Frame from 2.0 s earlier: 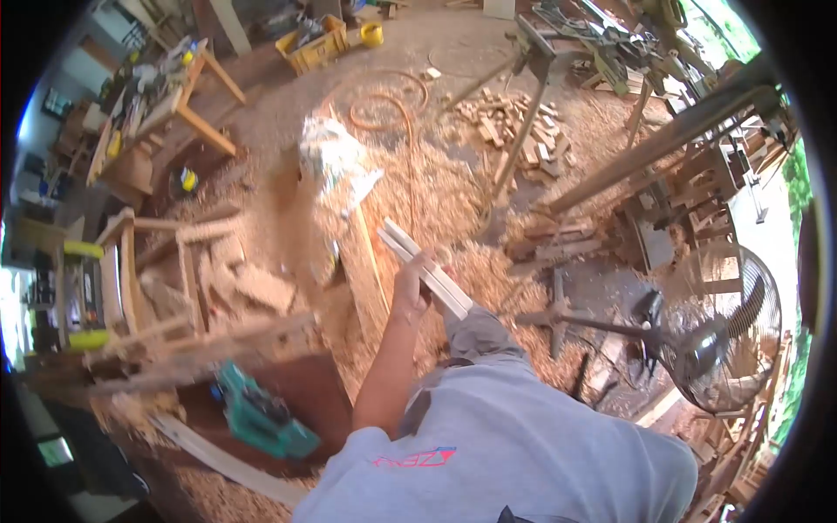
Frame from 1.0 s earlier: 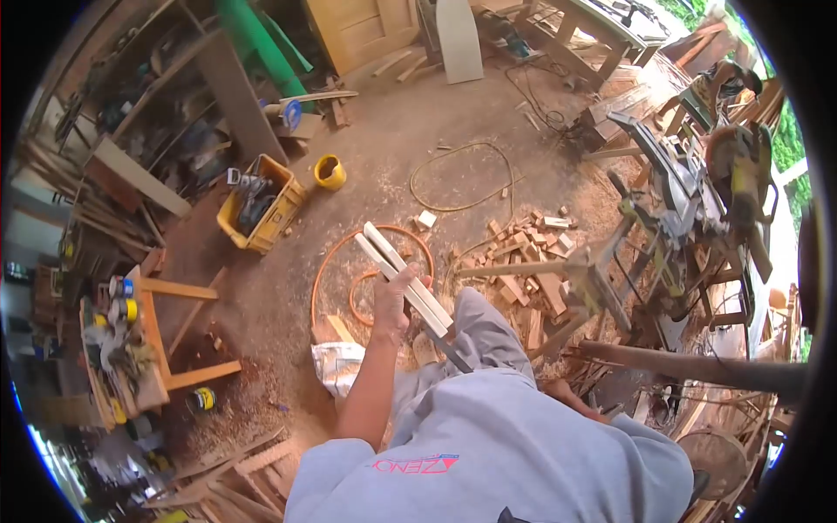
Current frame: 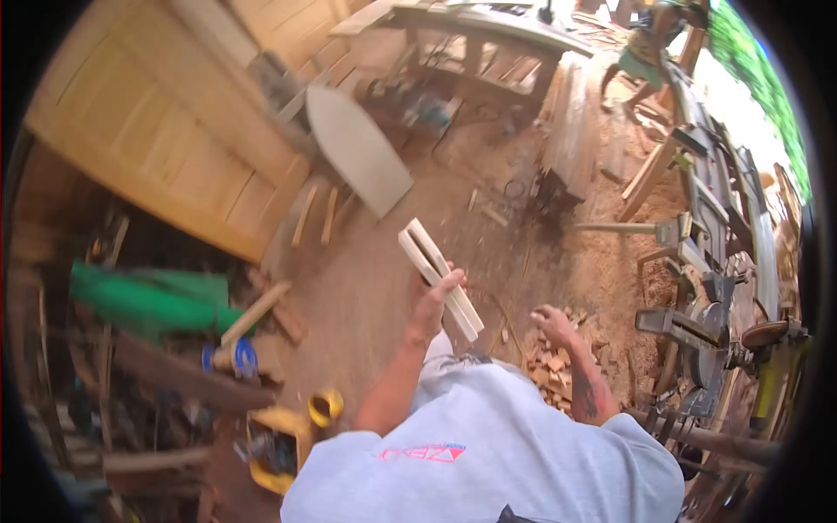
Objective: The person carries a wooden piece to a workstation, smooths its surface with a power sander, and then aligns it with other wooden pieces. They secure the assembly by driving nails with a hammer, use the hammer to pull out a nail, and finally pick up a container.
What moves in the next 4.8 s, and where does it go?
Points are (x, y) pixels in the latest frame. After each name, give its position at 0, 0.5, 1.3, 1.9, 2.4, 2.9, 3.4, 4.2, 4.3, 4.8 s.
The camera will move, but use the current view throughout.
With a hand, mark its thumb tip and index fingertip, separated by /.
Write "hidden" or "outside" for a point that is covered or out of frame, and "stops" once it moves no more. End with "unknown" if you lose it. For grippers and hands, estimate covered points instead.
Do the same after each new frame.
tapered wooden piece with hole: (433, 282) (501, 144) (561, 48) (509, 26) stops
tapered wooden piece with hole: (445, 272) (511, 139) (577, 61) (609, 50) (534, 29) stops
orange and blue claw hammer: hidden hidden (546, 34) (546, 34) (546, 34) (546, 34) (546, 34) (539, 37) (539, 37) (567, 16)
left hand: (460, 271)/(448, 261) (523, 138)/(516, 138) (569, 35)/(567, 46) (509, 12)/(513, 24) (518, 23)/(493, 13) (572, 58)/(578, 46) stops
right hand: (533, 309)/(535, 307) (525, 155)/(526, 152) (576, 58)/(576, 64) (607, 50)/(610, 51) (546, 27)/(547, 30) (594, 75)/(592, 82) (593, 81)/(591, 87) (537, 31)/(534, 32) (537, 31)/(535, 32) (561, 10)/(559, 7)

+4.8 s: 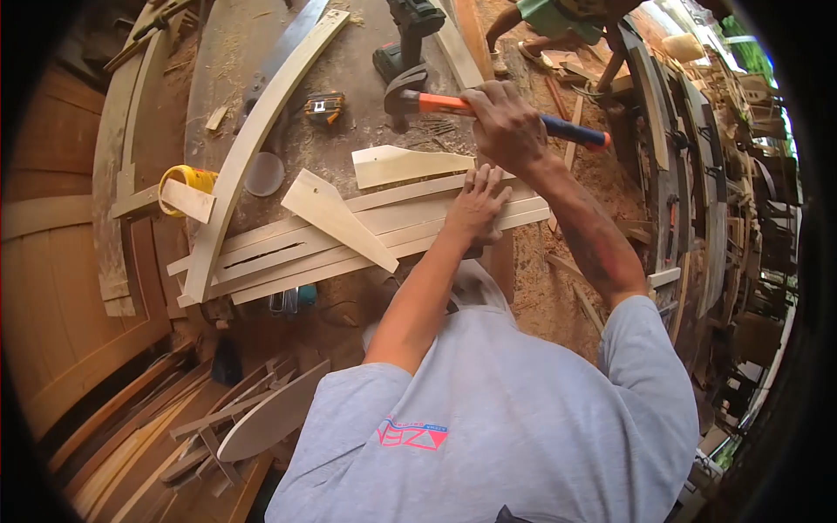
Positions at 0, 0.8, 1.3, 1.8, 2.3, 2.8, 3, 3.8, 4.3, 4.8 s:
orange and blue claw hammer: (494, 115) (542, 299) (539, 295) (515, 369) (545, 294) (532, 280) (532, 279) (531, 316) (533, 322) (538, 306)
left hand: (495, 230)/(509, 187) (506, 223)/(515, 170) (510, 223)/(511, 167) (497, 201)/(504, 146) (502, 211)/(511, 156) (510, 212)/(511, 159) stops
right hand: (480, 115)/(472, 100) (550, 281)/(548, 295) (541, 285)/(536, 293) (517, 352)/(521, 366) (547, 283)/(544, 291) (534, 275)/(538, 280) (531, 277)/(538, 281) (543, 290)/(545, 304) (550, 289)/(545, 299) (541, 293)/(539, 300)

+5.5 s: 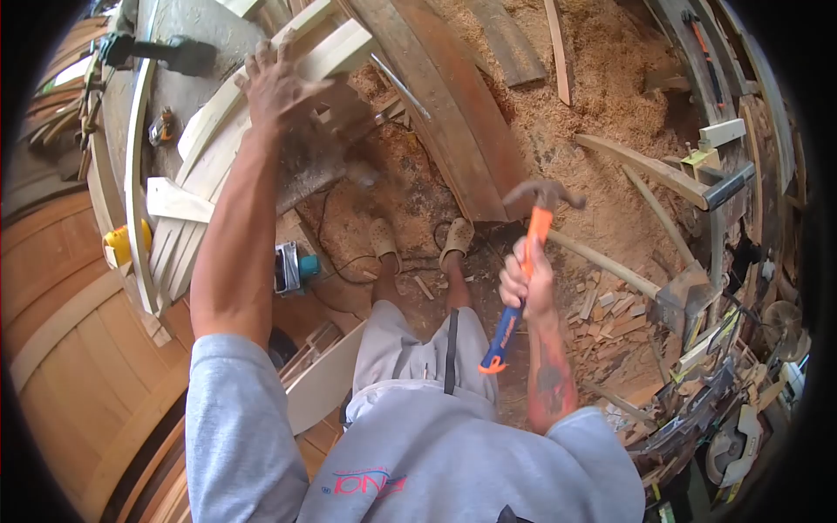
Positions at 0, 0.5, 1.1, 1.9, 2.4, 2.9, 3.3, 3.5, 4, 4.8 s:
orange and blue claw hammer: (523, 272) (487, 235) (472, 231) (478, 234) (467, 229) (469, 243) (473, 222) (470, 235) (475, 249) (512, 301)
long thin metal rod: (400, 86) (400, 86) (400, 86) (400, 86) (400, 86) (400, 86) (400, 86) (400, 86) (400, 86) (441, 170)
left hand: (343, 85)/(293, 24) (349, 91)/(299, 34) (347, 89)/(301, 33) (345, 92)/(302, 34) (344, 99)/(302, 37) (344, 99)/(306, 39) unknown
right hand: (535, 234)/(521, 257) (479, 164)/(475, 183) (466, 163)/(457, 185) (468, 170)/(466, 187) (454, 187)/(451, 211) (463, 196)/(458, 222) (448, 208)/(455, 226) (462, 210)/(458, 235) (461, 244)/(468, 250) (521, 276)/(512, 301)

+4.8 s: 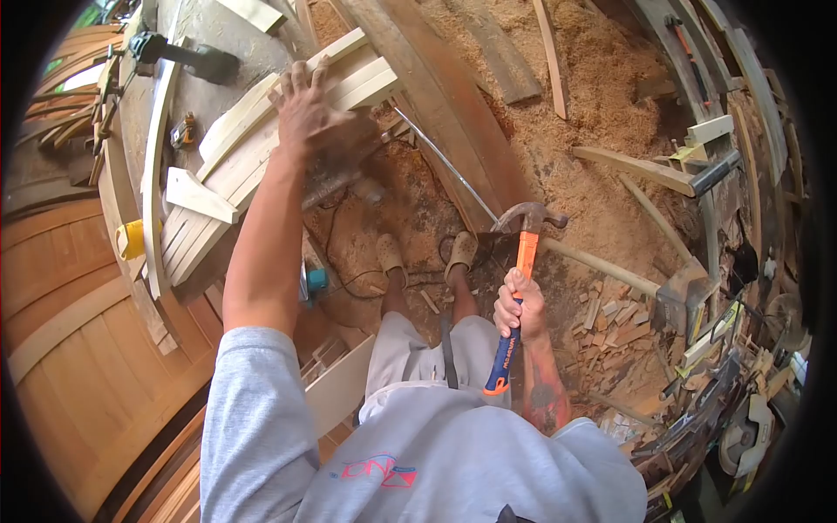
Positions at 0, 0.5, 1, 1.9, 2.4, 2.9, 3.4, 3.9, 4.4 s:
tapered wooden piece with hole: (199, 196) (199, 196) (199, 196) (199, 196) (212, 167) (198, 171) (407, 82) (439, 103) (413, 142)
orange and blue claw hammer: (515, 295) (535, 323) (536, 244) (244, 105) stops
long thin metal rod: (446, 163) (475, 191) (232, 312) (109, 250) (166, 130) (291, 93) (274, 41) (331, 19) (413, 95)
left hand: (361, 114)/(326, 53) (465, 150)/(487, 161) (220, 277)/(254, 256) (166, 226)/(174, 218) (177, 181)/(171, 185) (175, 199)/(175, 199) (350, 115)/(354, 103) (377, 139)/(381, 112) (399, 158)/(404, 134)
right hand: (522, 266)/(515, 290) (534, 308)/(532, 328) (508, 236)/(511, 259) (181, 143)/(190, 123) (320, 150)/(323, 138) (417, 165)/(416, 155) (400, 172)/(403, 156) (423, 172)/(423, 172) (431, 154)/(429, 152)

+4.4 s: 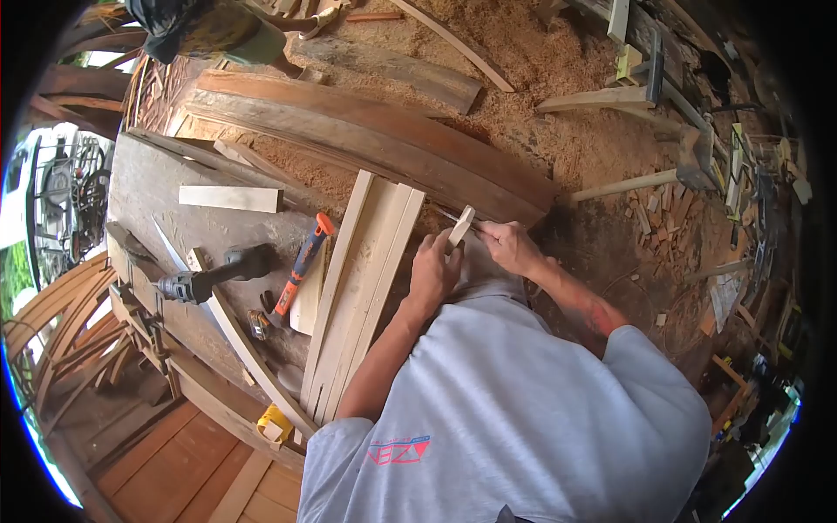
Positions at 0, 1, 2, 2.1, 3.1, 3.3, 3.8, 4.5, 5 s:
tapered wooden piece with hole: (460, 228) (444, 218) (434, 204) (432, 203) (447, 221) stops
long thin metal rod: (476, 229) (465, 217) hidden hidden (461, 211) (456, 208) (482, 234) (462, 225) (465, 224)
bundle of long curved wooden slats: (358, 294) (362, 300) (382, 301) (381, 302) (367, 317) (371, 313) (387, 307) (382, 290) (382, 296)
left hand: (461, 246)/(451, 226) (433, 240)/(408, 225) (402, 238)/(385, 211) (402, 233)/(384, 210) (354, 263)/(325, 255) (347, 289)/(313, 285) (393, 248)/(360, 238) (382, 221)/(366, 215) (384, 224)/(370, 221)
right hand: (481, 230)/(477, 228) (468, 217)/(458, 213) (448, 210)/(463, 218) (447, 210)/(464, 219) (472, 218)/(482, 229) (470, 215)/(483, 228) (491, 240)/(495, 244) (475, 225)/(477, 228) (476, 230)/(476, 232)

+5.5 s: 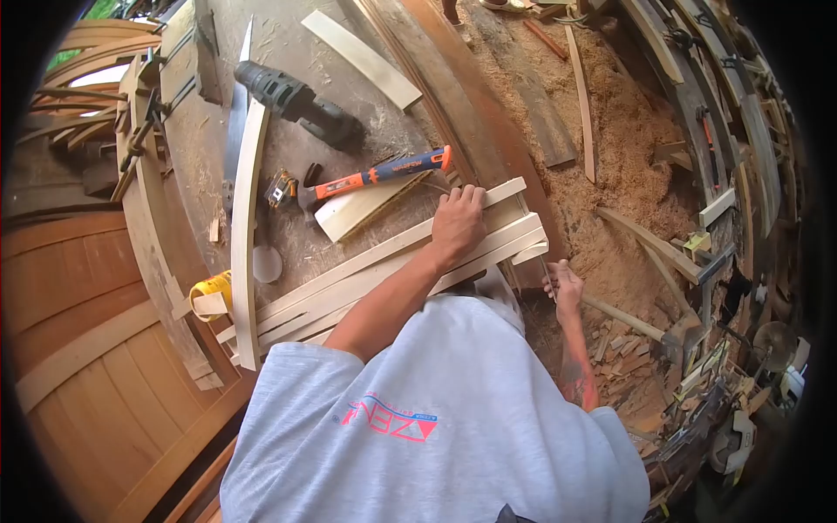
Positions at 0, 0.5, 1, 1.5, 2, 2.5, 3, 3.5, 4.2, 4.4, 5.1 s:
tapered wooden piece with hole: (362, 209) (362, 209) (362, 209) (362, 209) (362, 209) (362, 209) (362, 209) (362, 209) (362, 209) (362, 209) (381, 161)
orange and blue claw hammer: (373, 175) (369, 176) (454, 226) (530, 395) (514, 362) (510, 348) (529, 336) (512, 367) (512, 360) (538, 370) (416, 265)
bundle of long curved wooden slats: (388, 273) (354, 290) (368, 278) (452, 254) (454, 253) (446, 251) (450, 263) (449, 257) (448, 252) (442, 255) (416, 255)
left hand: (482, 212)/(479, 198) (490, 210)/(481, 202) (484, 209)/(481, 186) (512, 256)/(516, 183) (511, 250)/(512, 178) (507, 245)/(505, 169) (507, 266)/(508, 195) (509, 259)/(508, 186) (509, 257)/(501, 181) (511, 257)/(500, 178) (387, 176)/(387, 161)
right hand: (564, 258)/(546, 264) (368, 190)/(363, 175) (422, 225)/(430, 207) (566, 370)/(562, 374) (548, 335)/(544, 339) (547, 318)/(543, 321) (567, 306)/(562, 310) (546, 339)/(540, 348) (542, 325)/(538, 330) (564, 340)/(561, 344) (393, 283)/(395, 268)

